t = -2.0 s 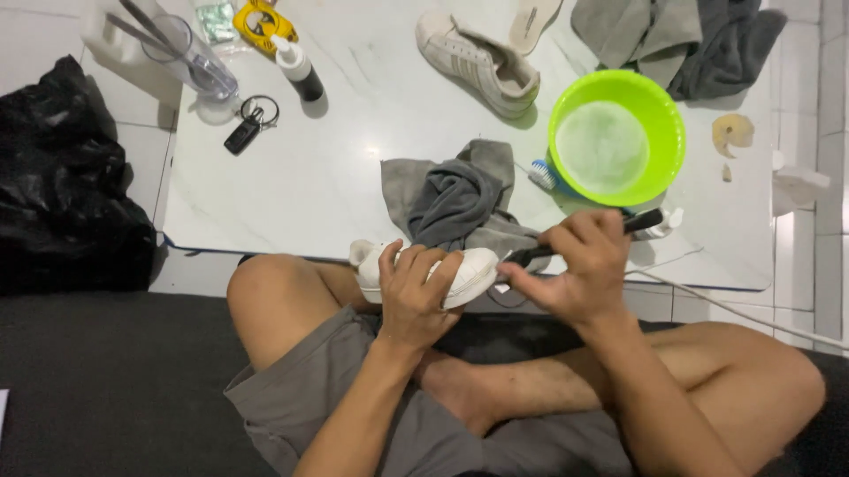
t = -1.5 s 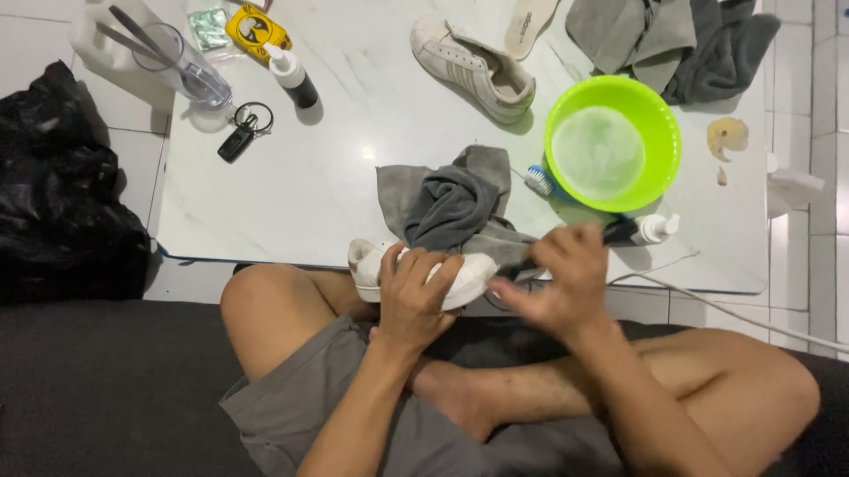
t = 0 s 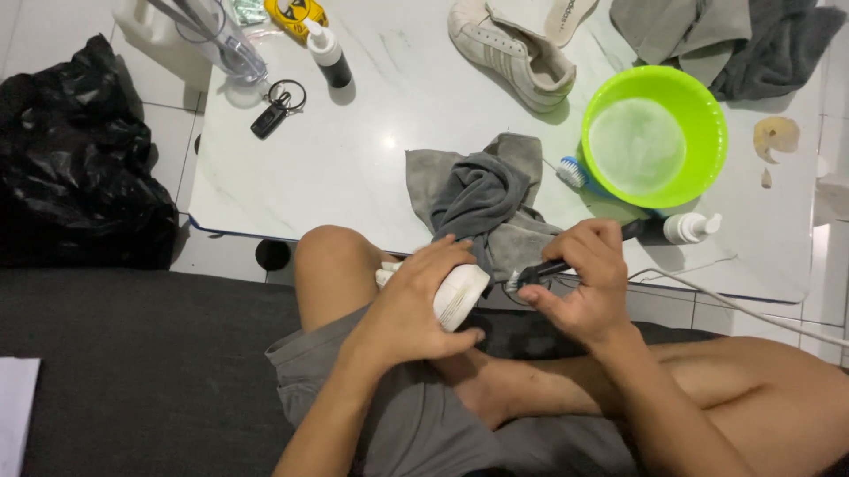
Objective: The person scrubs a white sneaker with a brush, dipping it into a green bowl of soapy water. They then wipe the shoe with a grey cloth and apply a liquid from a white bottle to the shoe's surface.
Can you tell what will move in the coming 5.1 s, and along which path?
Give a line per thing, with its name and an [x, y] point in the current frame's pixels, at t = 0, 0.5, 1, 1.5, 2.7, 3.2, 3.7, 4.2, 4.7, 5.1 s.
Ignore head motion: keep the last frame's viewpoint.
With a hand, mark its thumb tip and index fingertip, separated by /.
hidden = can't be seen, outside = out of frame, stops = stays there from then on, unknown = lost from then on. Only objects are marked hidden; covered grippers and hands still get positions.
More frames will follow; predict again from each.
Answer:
white sneaker: [435, 289] [445, 284] [451, 281] stops
black-handled scrub brush: [577, 257] [557, 238] [568, 229] [573, 229] [562, 255] [573, 238] [576, 236] [567, 249] stops
left hand: [479, 339]/[473, 263] [496, 336]/[489, 261] [472, 259]/[498, 253] [475, 258]/[499, 256] [483, 255]/[497, 254] [482, 253]/[494, 256] [482, 257]/[491, 263] [481, 261]/[493, 262] stops
right hand: [515, 297]/[549, 272] [506, 236]/[533, 264] [525, 218]/[548, 252] [533, 219]/[552, 252] [515, 249]/[535, 283] [531, 228]/[548, 261] [537, 223]/[555, 255] [526, 235]/[545, 270] [524, 244]/[545, 279] [523, 240]/[543, 277]

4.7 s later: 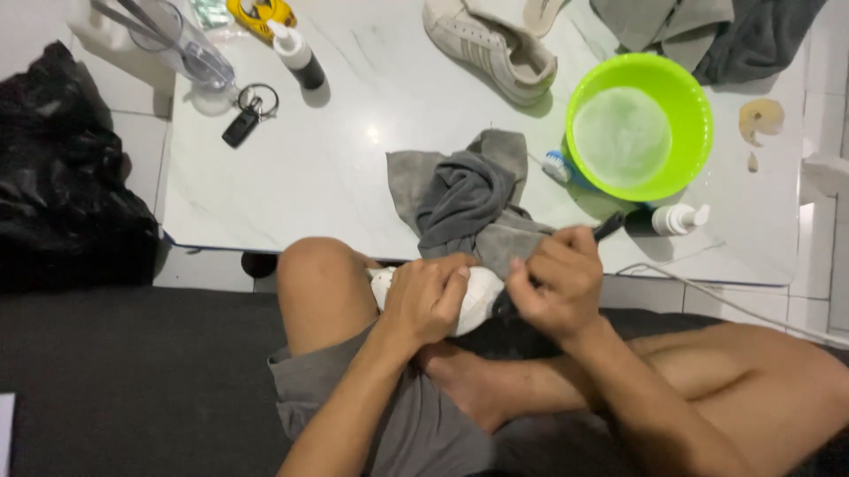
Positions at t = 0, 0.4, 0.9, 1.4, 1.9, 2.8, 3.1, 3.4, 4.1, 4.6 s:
white sneaker: [438, 294] [439, 295] [439, 294] [437, 297] [439, 301] [429, 312] [433, 313] stops
black-handled scrub brush: [557, 262] [554, 261] [553, 260] [559, 251] [556, 252] [519, 279] [527, 280] [524, 278] [537, 277] [533, 267]
left hand: [467, 271]/[481, 268] [468, 273]/[483, 268] [467, 275]/[480, 266] [467, 277]/[482, 270] [469, 279]/[484, 273] [434, 323]/[469, 293] [444, 323]/[476, 294] [441, 326]/[473, 295] [449, 325]/[477, 295] [450, 328]/[479, 300]
right hand: [513, 255]/[535, 290] [511, 252]/[533, 289] [515, 251]/[536, 285] [524, 237]/[544, 271] [521, 240]/[541, 270] [471, 320]/[504, 306] [456, 338]/[506, 315] [482, 273]/[511, 303] [493, 273]/[515, 305] [492, 262]/[516, 292]

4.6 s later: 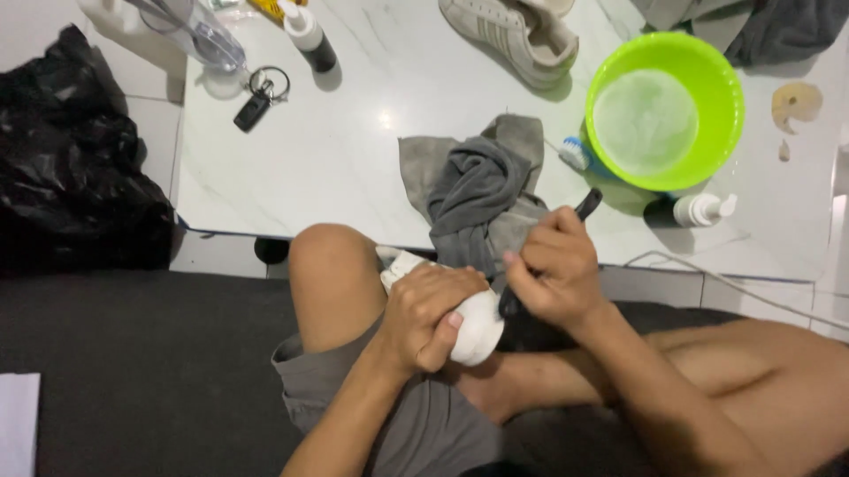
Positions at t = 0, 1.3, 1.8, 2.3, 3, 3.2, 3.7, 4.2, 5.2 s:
white sneaker: [444, 307] [442, 308] [442, 307] [449, 289] [446, 285] [447, 283] [446, 285] [448, 281] [444, 297]
black-handled scrub brush: [548, 256] [540, 260] [537, 255] [578, 244] [574, 245] [581, 241] [571, 244] [570, 252] [550, 259]
left hand: [461, 317]/[491, 289] [462, 324]/[494, 293] [464, 318]/[491, 291] [483, 273]/[496, 263] [486, 259]/[477, 278] [484, 259]/[480, 277] [485, 262]/[484, 273] [482, 258]/[488, 265] [466, 297]/[491, 276]
right hand: [505, 250]/[530, 281] [495, 265]/[523, 294] [498, 254]/[522, 285] [536, 229]/[556, 269] [536, 230]/[553, 266] [547, 221]/[561, 260] [534, 229]/[550, 265] [528, 241]/[547, 277] [510, 248]/[530, 283]

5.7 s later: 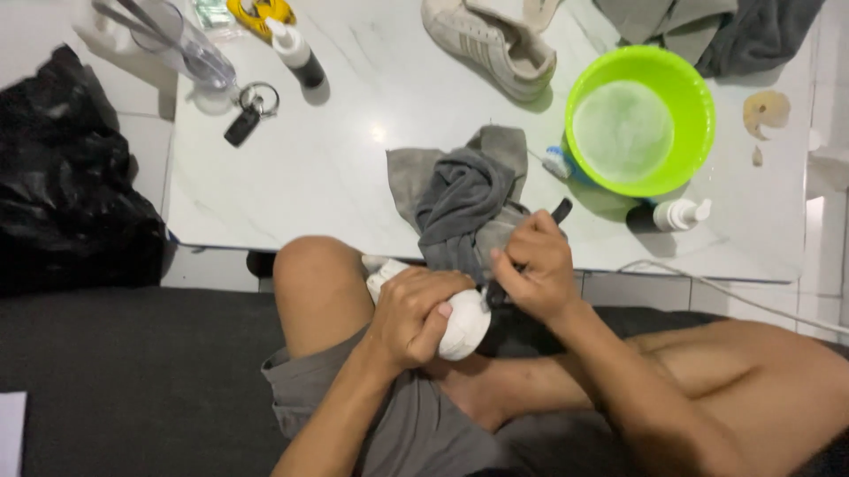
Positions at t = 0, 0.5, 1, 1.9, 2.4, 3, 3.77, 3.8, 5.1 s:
white sneaker: [430, 307] [425, 307] [424, 305] [429, 292] [427, 286] stops
black-handled scrub brush: [525, 253] [522, 261] [531, 276] [552, 266] [561, 254] [552, 251] [554, 240] [561, 237] [561, 242]
left hand: [449, 305]/[476, 287] [447, 305]/[473, 285] [442, 302]/[468, 281] [468, 273]/[463, 288] [469, 260]/[459, 285] [463, 251]/[458, 274] [461, 241]/[458, 267] [460, 241]/[458, 268] [462, 248]/[457, 271]
right hand: [493, 247]/[515, 277] [484, 253]/[509, 284] [486, 270]/[514, 307] [506, 259]/[522, 294] [511, 251]/[523, 286] [514, 241]/[527, 273] [521, 225]/[533, 257] [523, 225]/[534, 256] [522, 231]/[534, 264]

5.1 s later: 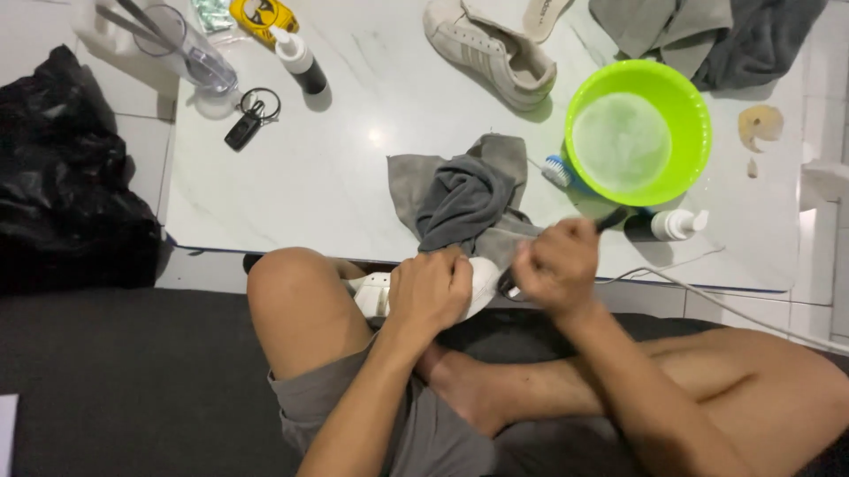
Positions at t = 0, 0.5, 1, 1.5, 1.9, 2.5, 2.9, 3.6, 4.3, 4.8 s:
black-handled scrub brush: [562, 250] [565, 243] [552, 264] [552, 264] [547, 266] [550, 258] [553, 249] [549, 254] [547, 270] [554, 259]
left hand: [464, 256]/[459, 279] [462, 259]/[461, 282] [463, 260]/[458, 281] [459, 261]/[456, 283] [463, 260]/[457, 282] [466, 275]/[462, 291] [472, 276]/[470, 288] [465, 273]/[465, 286] stops
right hand: [524, 240]/[535, 272] [530, 230]/[544, 262] [511, 256]/[526, 287] [514, 255]/[528, 286] [506, 259]/[523, 292] [514, 250]/[531, 282] [520, 238]/[536, 271] [513, 241]/[531, 276] [507, 262]/[525, 299] [523, 245]/[536, 279]

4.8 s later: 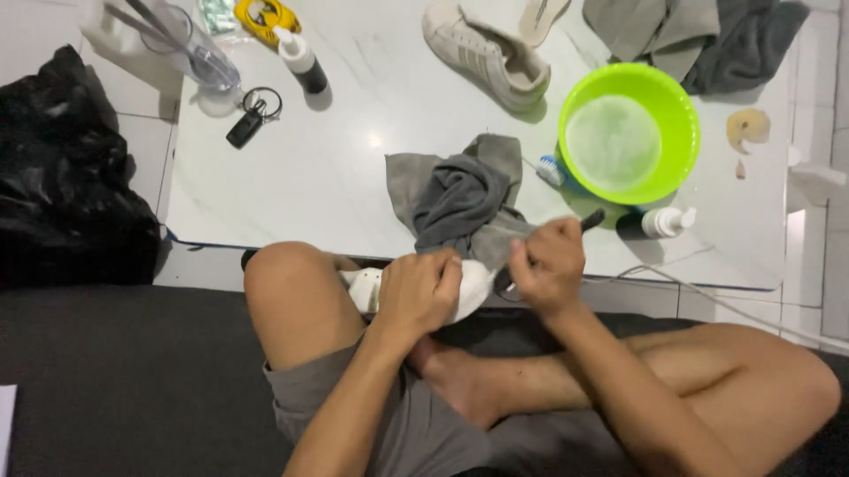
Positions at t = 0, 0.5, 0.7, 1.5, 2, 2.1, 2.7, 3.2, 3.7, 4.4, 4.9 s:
black-handled scrub brush: [547, 250] [548, 246] [549, 247] [545, 249] [560, 241] [542, 264] [541, 262] [567, 227] [576, 220] [559, 212] [675, 156]
left hand: [458, 260]/[455, 280] [461, 255]/[457, 279] [460, 256]/[455, 276] [461, 250]/[453, 271] [460, 250]/[452, 273] [456, 249]/[451, 273] [460, 252]/[453, 274] [433, 272]/[458, 262] [425, 265]/[456, 259] [430, 264]/[459, 258] [437, 261]/[460, 260]
right hand: [516, 237]/[529, 270] [519, 232]/[526, 265] [516, 229]/[529, 267] [510, 236]/[524, 270] [529, 225]/[538, 259] [508, 252]/[518, 286] [506, 249]/[515, 284] [554, 216]/[549, 222] [563, 219]/[570, 214] [563, 222]/[559, 212] [679, 155]/[670, 150]

